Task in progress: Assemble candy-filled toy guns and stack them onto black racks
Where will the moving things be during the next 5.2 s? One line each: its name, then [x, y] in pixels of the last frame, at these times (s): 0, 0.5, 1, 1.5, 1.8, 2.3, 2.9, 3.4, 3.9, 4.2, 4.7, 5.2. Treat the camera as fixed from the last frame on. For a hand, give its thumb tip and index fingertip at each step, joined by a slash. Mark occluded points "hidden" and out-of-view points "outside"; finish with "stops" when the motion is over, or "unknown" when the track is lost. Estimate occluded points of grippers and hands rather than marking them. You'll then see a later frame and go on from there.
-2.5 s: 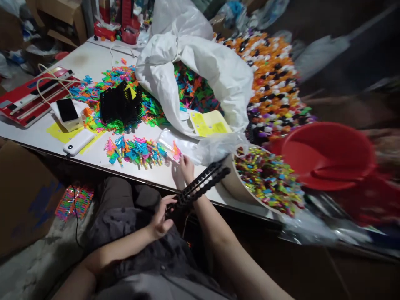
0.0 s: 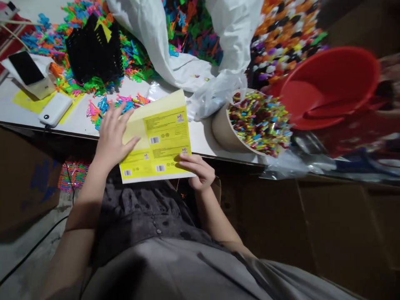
yellow label sheet: [155, 139] [145, 170] [149, 181] [154, 170] [157, 173] [148, 169] [153, 122] [172, 62] [203, 36] [201, 46] stops
yellow sticker label: [166, 127] [159, 152] [160, 161] [164, 154] [169, 153] [184, 151] [248, 134] [228, 121] [211, 125] [205, 129] [203, 135] [200, 131]
white power bank: [56, 109] [56, 109] [56, 109] [56, 109] [56, 109] [56, 109] [56, 109] [56, 109] [56, 109] [56, 109] [56, 109] [56, 101]
left hand: [138, 141]/[134, 115] [146, 154]/[146, 144] [150, 150]/[151, 129] [149, 146]/[152, 128] [144, 145]/[147, 130] [137, 146]/[140, 142] [131, 111]/[130, 109] [151, 57]/[148, 57] [193, 55]/[189, 47] [193, 109]/[197, 107] [121, 107]/[122, 102] [76, 110]/[53, 98]
right hand: [190, 171]/[176, 165] [190, 151]/[179, 143] [154, 156]/[147, 151] [168, 153]/[167, 153] [179, 151]/[178, 152] [200, 143]/[199, 144] [246, 124]/[243, 128] [234, 122]/[238, 126] [220, 122]/[223, 126] [216, 126]/[218, 128] [215, 131]/[216, 133] [212, 128]/[213, 131]

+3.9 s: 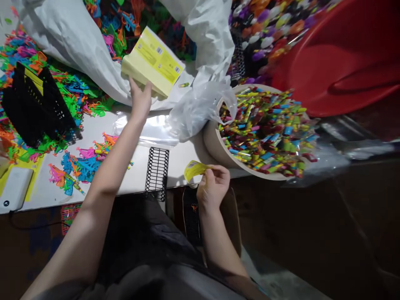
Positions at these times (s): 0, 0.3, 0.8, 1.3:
yellow label sheet: [153, 62] [154, 79] stops
yellow sticker label: [196, 171] [191, 178] [189, 187] [185, 183]
white power bank: [15, 188] [15, 188] [15, 188] [17, 180]
left hand: [150, 86]/[142, 75] [169, 155]/[174, 148] [80, 183]/[80, 175] [38, 189]/[8, 186]
right hand: [206, 169]/[212, 169] [202, 176]/[207, 173] [202, 185]/[206, 181] [198, 182]/[201, 178]

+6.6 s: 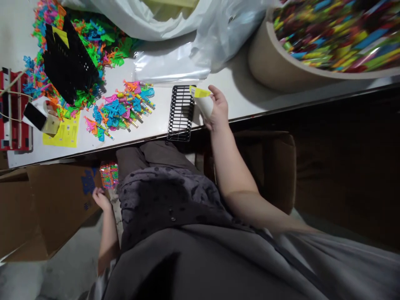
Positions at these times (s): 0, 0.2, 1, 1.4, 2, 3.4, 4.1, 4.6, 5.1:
black plastic rack: [181, 112] [181, 112] [189, 113] [192, 110] [186, 109] stops
yellow sticker label: [202, 99] [206, 99] [192, 107] [194, 110] [189, 114] [188, 113] [188, 114] [186, 114] [183, 115]
left hand: [104, 177]/[106, 171] [151, 157]/[152, 146] [177, 132]/[174, 125] [186, 124]/[176, 110] [175, 124]/[180, 121] [172, 121]/[175, 113] [173, 121]/[175, 115] [173, 121]/[174, 114] [172, 119]/[173, 111]
right hand: [207, 94]/[206, 86] [207, 92]/[206, 83] [203, 100]/[214, 84] [205, 109]/[215, 93] [197, 109]/[221, 89] [199, 106]/[230, 86] [199, 107]/[232, 86] unknown

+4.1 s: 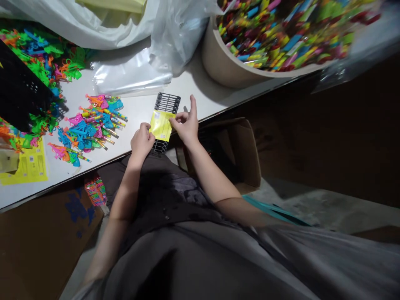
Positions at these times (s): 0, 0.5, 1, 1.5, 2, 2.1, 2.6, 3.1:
black plastic rack: [162, 123] [162, 123] [162, 123] [162, 123] [162, 123] [162, 123] [154, 139] [153, 145]
yellow sticker label: [161, 125] [160, 126] [157, 127] [160, 125] [159, 131] [159, 132] [158, 138] [154, 144]
left hand: [149, 135]/[150, 128] [149, 134]/[149, 127] [148, 133]/[146, 125] [162, 135]/[159, 120] [161, 134]/[155, 118] [161, 133]/[155, 118] [159, 140]/[153, 124] [158, 152]/[150, 134]

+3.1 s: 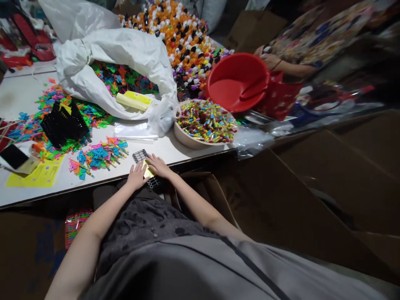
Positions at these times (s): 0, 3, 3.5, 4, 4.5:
black plastic rack: [147, 168] [143, 158] [143, 158] [143, 158] [143, 155]
pink toy gun: hidden hidden hidden [132, 161] [123, 167]
blue toy gun: hidden hidden hidden [139, 160] [152, 151]
right hand: [149, 166]/[146, 157] [112, 147]/[113, 147] [119, 161]/[118, 157] [134, 170]/[133, 169] [145, 160]/[148, 160]

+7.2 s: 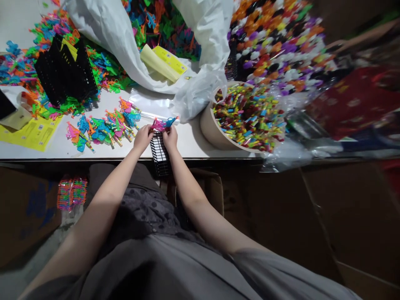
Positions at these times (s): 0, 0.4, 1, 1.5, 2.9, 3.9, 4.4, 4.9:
black plastic rack: [160, 152] [159, 152] [160, 152] [149, 153] [153, 154] [156, 152] stops
left hand: [153, 132]/[154, 129] [152, 131]/[151, 131] [152, 132]/[153, 128] [153, 129]/[155, 126] [157, 127]/[154, 125] [159, 127]/[159, 126] [156, 125]/[157, 123] [157, 129]/[153, 121]

